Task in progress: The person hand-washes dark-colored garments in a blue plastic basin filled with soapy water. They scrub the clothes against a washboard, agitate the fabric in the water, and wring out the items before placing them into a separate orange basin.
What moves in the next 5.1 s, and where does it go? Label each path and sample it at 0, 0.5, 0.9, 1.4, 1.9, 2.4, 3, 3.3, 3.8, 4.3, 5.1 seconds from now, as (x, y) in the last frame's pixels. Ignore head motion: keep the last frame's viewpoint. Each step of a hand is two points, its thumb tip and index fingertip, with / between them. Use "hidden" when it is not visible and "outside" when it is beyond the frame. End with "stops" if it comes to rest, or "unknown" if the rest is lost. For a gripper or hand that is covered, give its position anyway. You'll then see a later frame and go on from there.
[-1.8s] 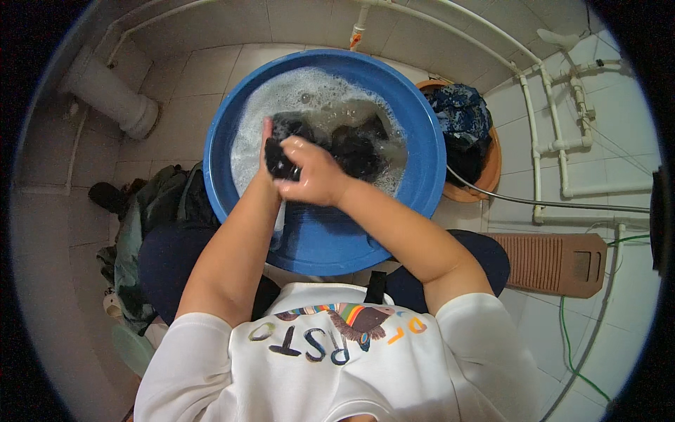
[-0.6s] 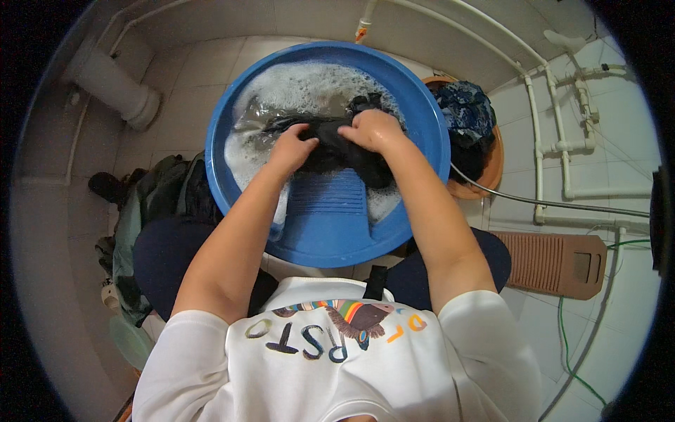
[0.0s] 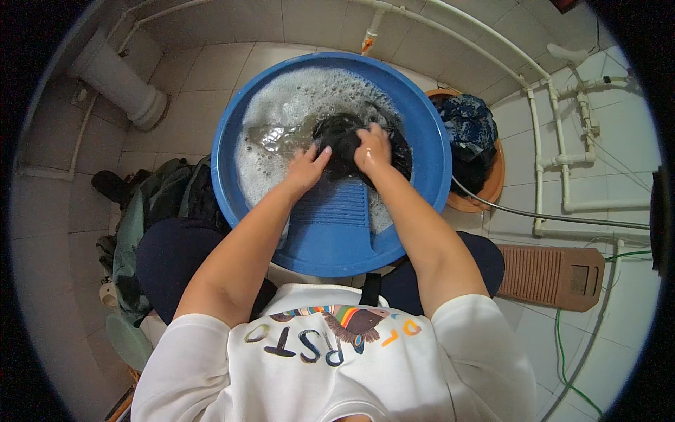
black wet garment: (346, 140) (343, 157) (359, 164) (328, 145) (336, 154) (346, 161) (313, 140) (322, 137) (324, 145) (338, 138) (320, 122)
left hand: (328, 151)/(309, 144) (299, 142)/(316, 144) (296, 139)/(313, 138) (310, 153)/(290, 136) (288, 122)/(309, 127) (295, 147)/(306, 149) (296, 138)/(276, 136) (299, 132)/(281, 128) (296, 136)/(318, 136) (303, 119)/(282, 108) (310, 167)/(294, 134)
right hand: (358, 140)/(363, 132) (290, 171)/(303, 167) (299, 155)/(308, 156) (341, 152)/(362, 138) (292, 178)/(291, 147) (283, 167)/(295, 165) (329, 175)/(336, 137) (354, 152)/(353, 140) (292, 194)/(291, 177) (380, 117)/(394, 116) (346, 133)/(349, 123)

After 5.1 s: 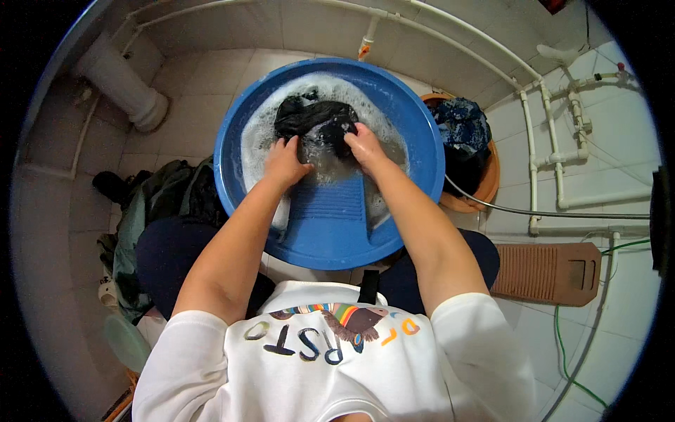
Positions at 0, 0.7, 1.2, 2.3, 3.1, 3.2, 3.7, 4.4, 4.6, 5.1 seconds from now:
black wet garment: (319, 124) (352, 140) (336, 141) (336, 136) (337, 144) (343, 154) (336, 149) (318, 175) (323, 173) (478, 118)
left hand: (309, 167)/(293, 136) (298, 147)/(296, 135) (324, 172)/(311, 126) (304, 124)/(319, 99) (317, 115)/(325, 108) (331, 131)/(337, 117) (313, 111)/(325, 119) (325, 130)/(332, 139) (311, 126)/(323, 136) (308, 117)/(313, 120)
right hand: (343, 135)/(346, 125) (398, 100)/(403, 94) (365, 167)/(365, 153) (375, 102)/(336, 104) (361, 132)/(328, 133) (370, 129)/(330, 131) (358, 117)/(354, 126) (313, 174)/(328, 173) (326, 149)/(334, 153) (513, 128)/(499, 116)

